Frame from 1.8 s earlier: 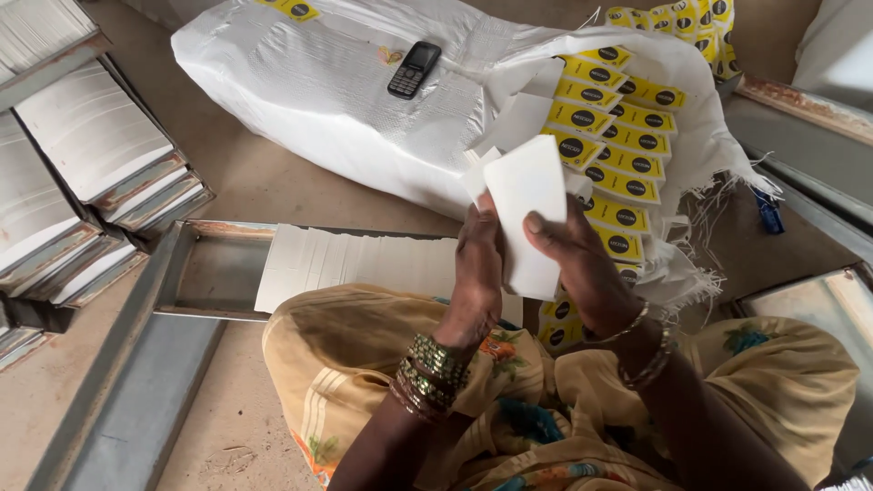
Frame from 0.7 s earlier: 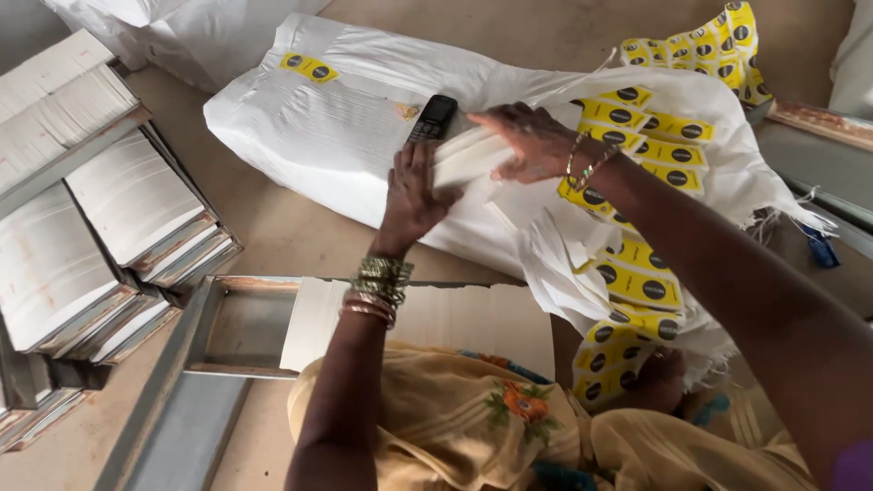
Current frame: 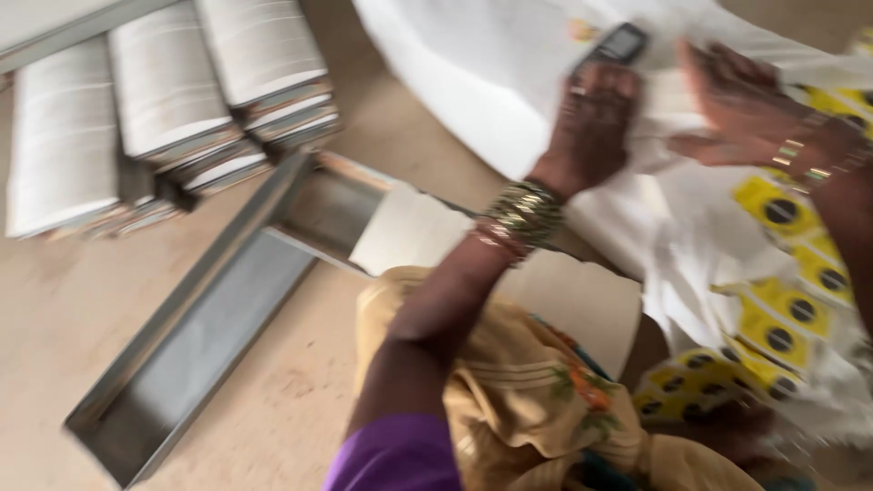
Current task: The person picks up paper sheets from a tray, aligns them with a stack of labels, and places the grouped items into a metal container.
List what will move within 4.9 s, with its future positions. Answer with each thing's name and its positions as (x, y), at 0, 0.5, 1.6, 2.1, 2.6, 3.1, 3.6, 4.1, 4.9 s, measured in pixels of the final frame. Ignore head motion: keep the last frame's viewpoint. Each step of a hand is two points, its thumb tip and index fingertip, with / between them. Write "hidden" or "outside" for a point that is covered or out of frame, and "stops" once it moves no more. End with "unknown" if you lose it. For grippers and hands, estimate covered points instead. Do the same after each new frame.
thick stack of white and yellow paper cup blanks: (664, 112) (687, 90) (664, 119) (680, 225) (649, 303) (625, 305) (495, 251) (340, 144) (383, 209)
left hand: (615, 133)/(629, 69) (651, 138)/(637, 73) (620, 151)/(616, 92) (498, 187)/(476, 136) (390, 214)/(388, 214) (403, 215)/(394, 215) (515, 259)/(522, 247) (369, 154)/(325, 139) (395, 204)/(364, 189)
right hand: (675, 147)/(695, 44) (713, 117)/(743, 3) unknown

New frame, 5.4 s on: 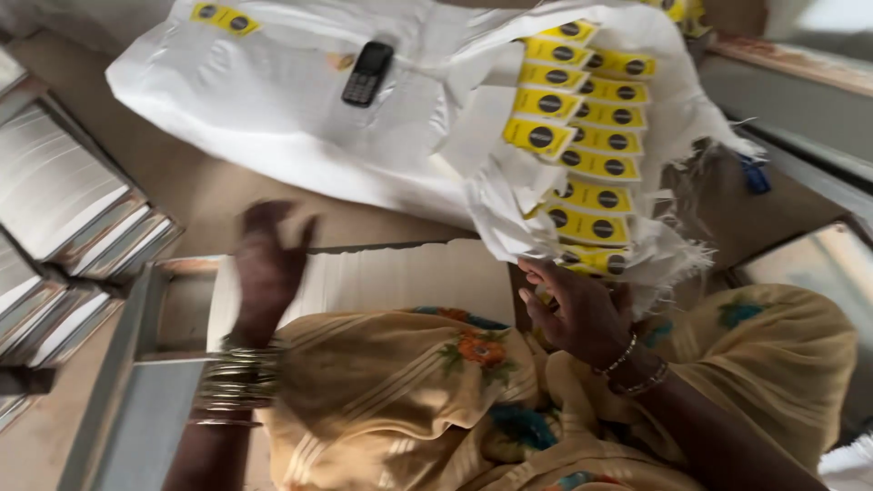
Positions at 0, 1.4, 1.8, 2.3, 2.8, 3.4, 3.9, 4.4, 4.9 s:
thin stack of white and yellow paper cup blanks: (472, 131) (498, 111) (478, 97) (473, 125) (464, 125) (206, 284) (232, 291) (248, 309) (249, 297)
left hand: (315, 221)/(280, 203) (452, 131)/(458, 110) (452, 135)/(435, 103) (443, 141)/(440, 106) (442, 163)/(425, 130) (202, 290)/(193, 290) (227, 278)/(232, 294) (229, 262)/(226, 253) (285, 200)/(263, 188)
right hand: (527, 300)/(526, 260) (525, 123)/(530, 100) (483, 104)/(476, 59) (494, 132)/(481, 100) (462, 121)/(448, 94) (371, 269)/(358, 240) (457, 261)/(448, 238) (508, 275)/(496, 261) (582, 268)/(577, 257)

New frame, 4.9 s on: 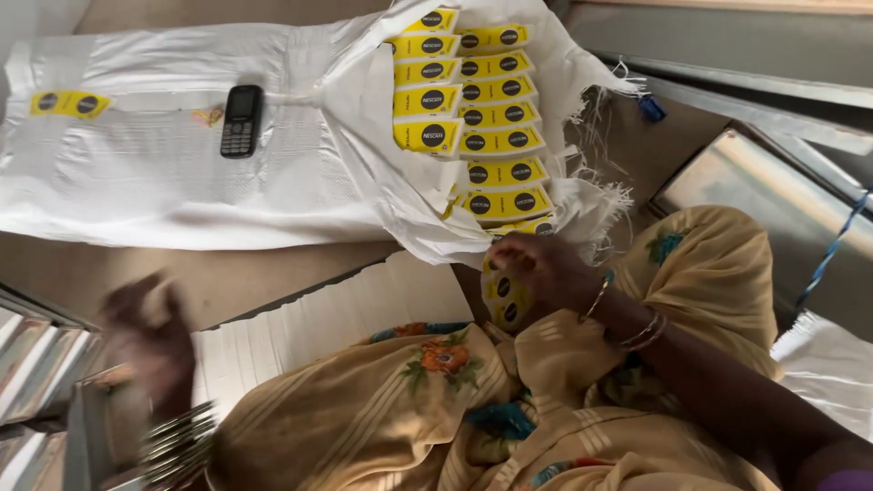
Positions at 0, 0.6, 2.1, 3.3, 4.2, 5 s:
thin stack of white and yellow paper cup blanks: (174, 404) (154, 393) (154, 393) (154, 393) hidden hidden
stack of white and yellow paper cup blanks: hidden (506, 119) (506, 119) (498, 108) (596, 237) (585, 327)
left hand: (172, 294)/(140, 291) (471, 105)/(428, 68) (465, 112)/(423, 72) (459, 109)/(422, 72) (546, 254)/(536, 242) (530, 329)/(533, 299)
right hand: (496, 267)/(490, 256) (570, 173)/(568, 165) (499, 144)/(485, 125) (519, 120)/(505, 100) (615, 235)/(606, 216) (615, 286)/(580, 259)

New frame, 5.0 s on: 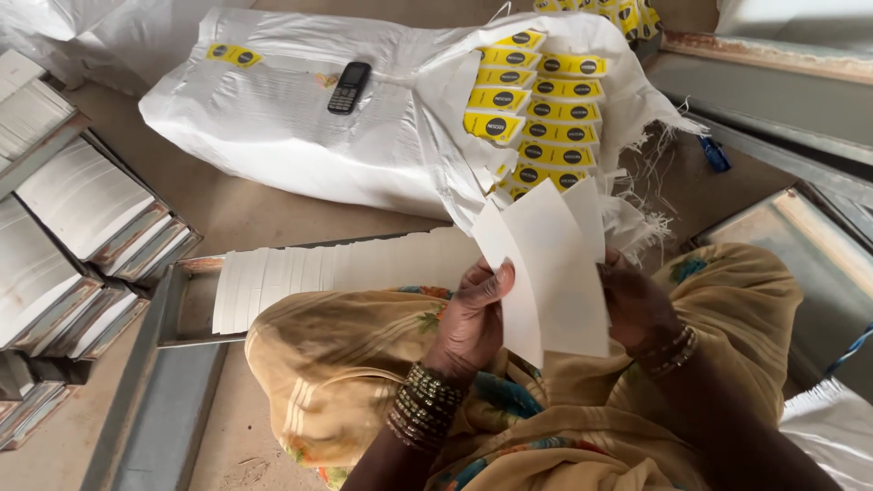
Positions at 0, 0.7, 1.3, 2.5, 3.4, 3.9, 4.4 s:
stack of white and yellow paper cup blanks: (548, 270) (484, 263) (541, 290) (494, 248) (524, 292) (491, 250) (455, 230)
left hand: (506, 268)/(519, 253) (492, 261)/(478, 247) (474, 286)/(497, 259) (455, 248)/(453, 238) (466, 281)/(495, 270) (453, 237)/(476, 237) (442, 227)/(450, 211)
right hand: (594, 263)/(573, 240) (508, 280)/(510, 248) (578, 275)/(568, 251) (501, 238)/(502, 227) (564, 243)/(537, 258) (515, 230)/(512, 217) (477, 262)/(477, 224)

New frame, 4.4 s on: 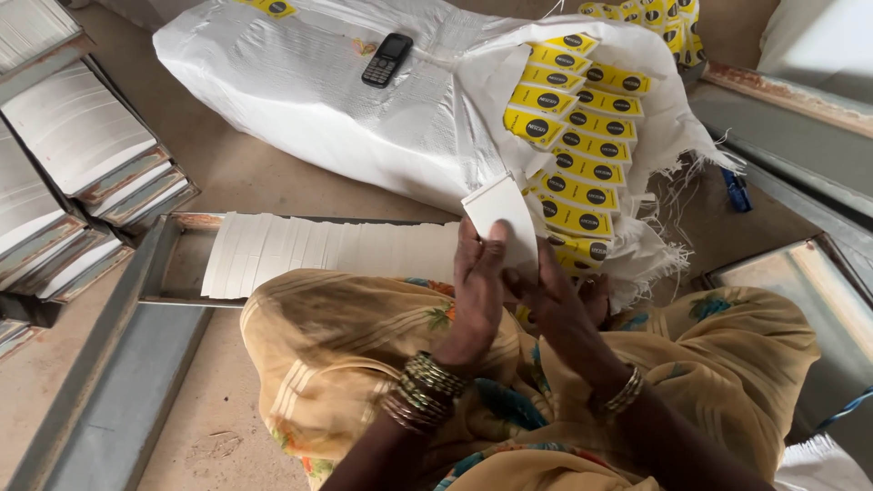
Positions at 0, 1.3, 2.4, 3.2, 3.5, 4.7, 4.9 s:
stack of white and yellow paper cup blanks: (502, 229) (471, 101) (457, 112) (460, 98) (447, 103) (186, 215) (179, 245)
left hand: (496, 224)/(502, 210) (449, 130)/(429, 76) (434, 118)/(415, 81) (446, 103)/(434, 71) (416, 122)/(405, 92) (200, 216)/(174, 191) (183, 242)/(170, 234)
right hand: (518, 265)/(521, 227) (493, 130)/(503, 57) (488, 118)/(480, 68) (479, 130)/(483, 98) (479, 114)/(476, 83) (484, 267)/(473, 221) (551, 286)/(549, 249)

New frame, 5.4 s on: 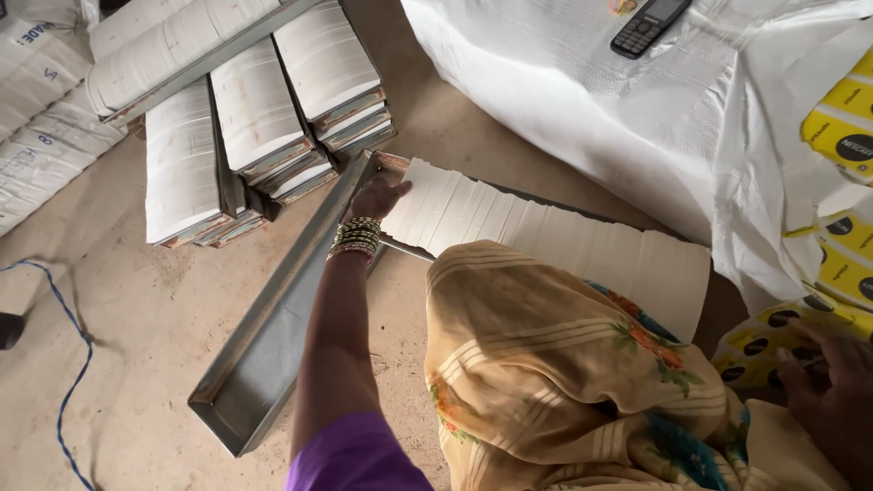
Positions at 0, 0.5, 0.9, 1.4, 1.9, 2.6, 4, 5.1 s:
stack of white and yellow paper cup blanks: (404, 198) (410, 208) (415, 215) hidden hidden hidden hidden hidden
left hand: (408, 181)/(397, 181) (419, 170)/(423, 167) (419, 174)/(421, 170) (481, 150)/(471, 124) outside outside outside outside
right hand: (781, 358)/(797, 328) (771, 357)/(784, 328) (779, 362)/(787, 340) (830, 377)/(837, 356) (867, 372)/outside (788, 347)/(810, 318) (799, 360)/(829, 315) outside

